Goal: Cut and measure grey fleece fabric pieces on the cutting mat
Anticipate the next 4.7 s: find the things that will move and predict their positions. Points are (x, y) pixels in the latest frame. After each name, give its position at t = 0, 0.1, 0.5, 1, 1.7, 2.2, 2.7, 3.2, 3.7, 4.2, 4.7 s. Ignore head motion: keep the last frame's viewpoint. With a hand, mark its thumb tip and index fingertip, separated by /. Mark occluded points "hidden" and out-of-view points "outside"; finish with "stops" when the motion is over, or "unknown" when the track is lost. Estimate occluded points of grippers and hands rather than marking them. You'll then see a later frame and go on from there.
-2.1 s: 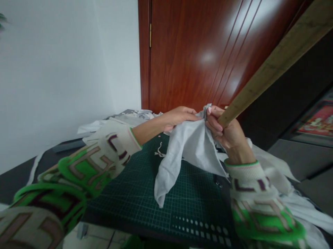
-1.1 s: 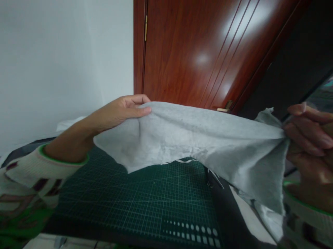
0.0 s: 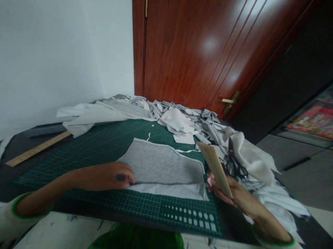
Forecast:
grey fleece fabric piece: (164, 169) (164, 170) (163, 169) (158, 176) (151, 185) (154, 183) (159, 178) stops
short wooden ruler: (215, 169) (211, 161) (178, 202) (180, 214) (177, 174) (185, 169) (180, 171) (173, 169) stops
pink tailor's chalk: (210, 181) (207, 174) (194, 189) (194, 190) hidden hidden hidden (180, 145) (168, 145) stops
thin white fabric strip: (186, 151) (186, 151) (186, 151) (186, 151) (186, 151) (186, 151) (186, 151) (186, 151) (186, 151) (170, 141) (190, 141)
left hand: (130, 185)/(135, 185) (136, 173)/(141, 171) (141, 176)/(149, 158) (125, 204)/(145, 164) (109, 215)/(138, 173) (125, 214)/(145, 176) (163, 186)/(174, 169) (166, 183)/(174, 169) (166, 184)/(173, 170) (161, 183)/(175, 168) (160, 183)/(173, 162)
right hand: (210, 179)/(209, 187) (207, 172)/(207, 182) (190, 188)/(197, 194) (193, 187)/(200, 195) (191, 166)/(193, 172) (196, 162)/(196, 165) (190, 163)/(191, 168) (179, 146)/(181, 149) (173, 150)/(173, 150) (184, 137)/(187, 139) (189, 140)/(188, 139)

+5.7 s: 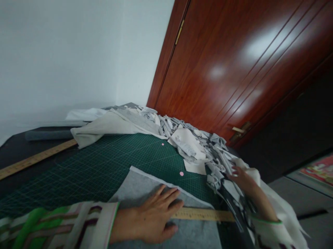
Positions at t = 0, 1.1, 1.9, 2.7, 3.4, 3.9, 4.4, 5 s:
short wooden ruler: (194, 214) (187, 196) (192, 189) (162, 183) (166, 178) (168, 181) (166, 181) (163, 180)
left hand: (175, 233)/(184, 204) (178, 233)/(190, 208) (168, 210)/(175, 182) (168, 208)/(175, 186) (172, 224)/(177, 196) (155, 199)/(161, 182) (148, 201)/(157, 182) (149, 201)/(159, 181)
right hand: (227, 171)/(231, 169) (188, 200)/(183, 192) (189, 188)/(187, 184) (162, 190)/(162, 190) (166, 180)/(162, 178) (167, 183)/(164, 177) (165, 187)/(162, 183) (163, 185)/(160, 180)

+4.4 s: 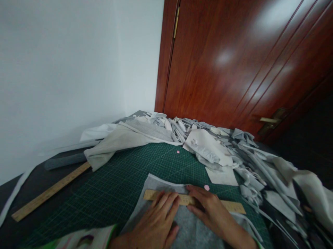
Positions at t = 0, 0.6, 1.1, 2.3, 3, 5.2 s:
grey fleece fabric piece: (185, 228) (185, 228) (185, 228) (185, 228) (174, 210) (196, 240)
short wooden ruler: (190, 201) (187, 200) (186, 193) (175, 190) (179, 188) (196, 205)
left hand: (173, 227)/(180, 203) (174, 227)/(182, 201) (175, 227)/(180, 196) (173, 228)/(181, 195) (163, 192)/(176, 184) (171, 195)/(178, 191)
right hand: (190, 207)/(186, 200) (187, 205)/(182, 197) (187, 196)/(182, 190) (174, 182)/(161, 177) (170, 172)/(167, 172) outside

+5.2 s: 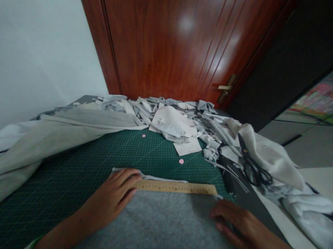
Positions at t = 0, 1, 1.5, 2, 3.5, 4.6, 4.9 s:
grey fleece fabric piece: (164, 221) (167, 213) (165, 218) (165, 213) (162, 207) stops
short wooden ruler: (164, 187) (167, 181) (170, 196) (168, 185) (165, 186) stops
left hand: (135, 189)/(144, 181) (132, 187)/(139, 180) (136, 191)/(143, 184) (138, 184)/(145, 177) (141, 211)/(159, 194) (141, 210)/(158, 190) (141, 210)/(158, 188)
right hand: (217, 225)/(208, 220) (214, 181)/(210, 183) (213, 180)/(214, 184) (214, 179)/(213, 183) (186, 192)/(179, 186) (184, 191)/(166, 180) (184, 190)/(161, 181)

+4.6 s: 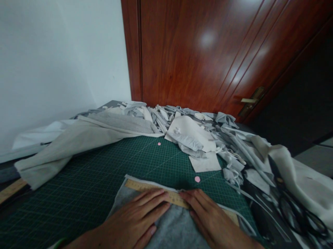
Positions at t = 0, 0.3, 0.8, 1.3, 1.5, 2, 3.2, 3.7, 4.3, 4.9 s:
grey fleece fabric piece: (174, 228) (174, 228) (171, 226) (172, 224) (172, 224) (170, 224) (168, 223) (167, 221) (167, 219) (171, 226)
left hand: (152, 226)/(172, 208) (152, 227)/(173, 206) (151, 228)/(171, 203) (151, 229)/(169, 203) (150, 230)/(169, 204) (142, 219)/(168, 203) (151, 224)/(166, 202) (151, 226)/(166, 203) (147, 226)/(165, 202) (148, 223)/(167, 203)
right hand: (200, 214)/(180, 196) (200, 214)/(175, 197) (183, 193)/(175, 187) (185, 187)/(182, 191) (185, 186)/(182, 190) (185, 187)/(182, 191) (164, 188)/(158, 193) (160, 185)/(155, 186) (150, 181)/(150, 183) (140, 177)/(146, 177)

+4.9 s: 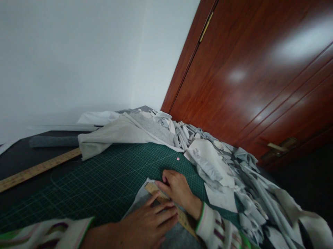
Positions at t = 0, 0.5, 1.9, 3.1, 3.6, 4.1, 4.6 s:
left hand: (158, 233)/(181, 221) (158, 234)/(181, 221) (165, 233)/(184, 219) (166, 231)/(183, 218) (166, 227)/(181, 215) (161, 247)/(179, 217) unknown
right hand: (158, 182)/(163, 185) (155, 179)/(154, 180) (212, 208)/(212, 208) unknown

